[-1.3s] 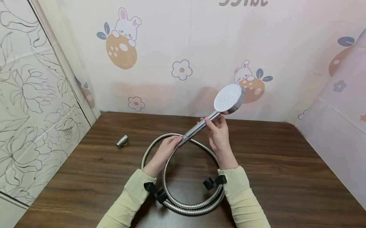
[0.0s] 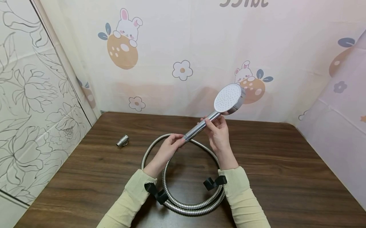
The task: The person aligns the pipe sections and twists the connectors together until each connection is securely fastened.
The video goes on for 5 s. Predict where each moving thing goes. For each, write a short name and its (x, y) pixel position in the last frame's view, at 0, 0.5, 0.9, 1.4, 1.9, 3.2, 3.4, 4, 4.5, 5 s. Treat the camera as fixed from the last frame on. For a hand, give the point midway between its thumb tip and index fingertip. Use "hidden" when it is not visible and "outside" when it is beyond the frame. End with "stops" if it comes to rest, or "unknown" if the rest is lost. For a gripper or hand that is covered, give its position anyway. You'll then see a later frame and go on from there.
chrome shower head with white face: (218, 112) (218, 113) (218, 112) (218, 112) (218, 112) (215, 114) (215, 115) (213, 118) (211, 119) (208, 121)
right hand: (215, 117) (215, 117) (215, 117) (216, 117) (215, 117) (213, 117) (213, 118) (212, 122) (211, 125) (209, 127)

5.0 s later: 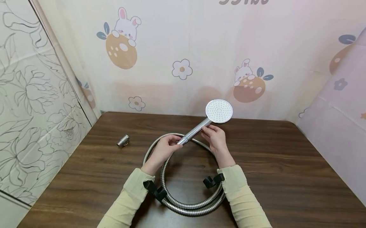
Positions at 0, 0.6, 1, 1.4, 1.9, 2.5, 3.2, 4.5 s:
chrome shower head with white face: (208, 120) (207, 123) (206, 125) (205, 127) (204, 129) stops
left hand: (188, 144) (188, 145) (188, 145) (187, 146) (186, 146) (186, 147) (184, 146) (180, 144)
right hand: (209, 126) (209, 129) (210, 132) (210, 133) (209, 135) (208, 136) (207, 136) (213, 132)

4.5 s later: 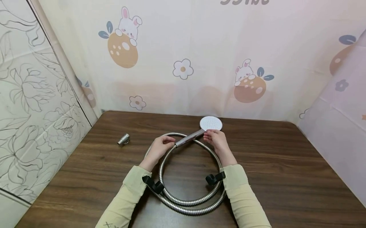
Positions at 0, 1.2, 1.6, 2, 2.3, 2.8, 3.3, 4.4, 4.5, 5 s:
left hand: (180, 143) (171, 137) (163, 134) (155, 132) (150, 132) (136, 128) (128, 129) (133, 137) (133, 137) (133, 132)
right hand: (214, 131) (222, 130) (223, 132) (224, 135) (225, 136) (228, 139) (228, 143) (228, 147) (228, 147) (227, 143)

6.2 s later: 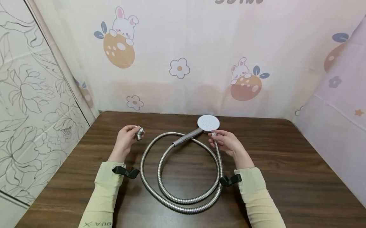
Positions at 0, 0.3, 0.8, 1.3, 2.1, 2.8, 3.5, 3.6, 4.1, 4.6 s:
small metal elbow valve fitting: (140, 133) (142, 132) (147, 130) (155, 127) (160, 125) (164, 123) (165, 120) (165, 120) (167, 120) (169, 119)
left hand: (143, 127) (146, 126) (151, 124) (159, 121) (163, 121) (167, 120) (168, 116) (168, 116) (170, 116) (171, 116)
right hand: (218, 135) (216, 134) (212, 135) (209, 135) (205, 132) (201, 130) (201, 128) stops

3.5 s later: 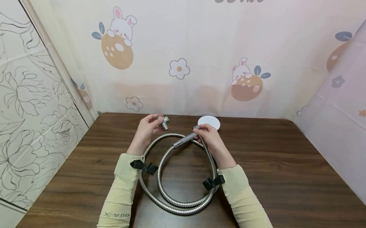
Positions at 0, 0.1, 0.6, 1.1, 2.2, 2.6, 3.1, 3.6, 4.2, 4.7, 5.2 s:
small metal elbow valve fitting: (165, 122) (164, 122) (167, 122) (169, 121) (172, 121) (172, 121) (174, 121) (176, 120) stops
left hand: (168, 118) (167, 117) (169, 117) (171, 118) (175, 117) (176, 116) (176, 116) (178, 115) stops
right hand: (201, 129) (201, 129) (201, 129) (199, 129) (193, 129) (191, 129) (187, 130) (185, 129) stops

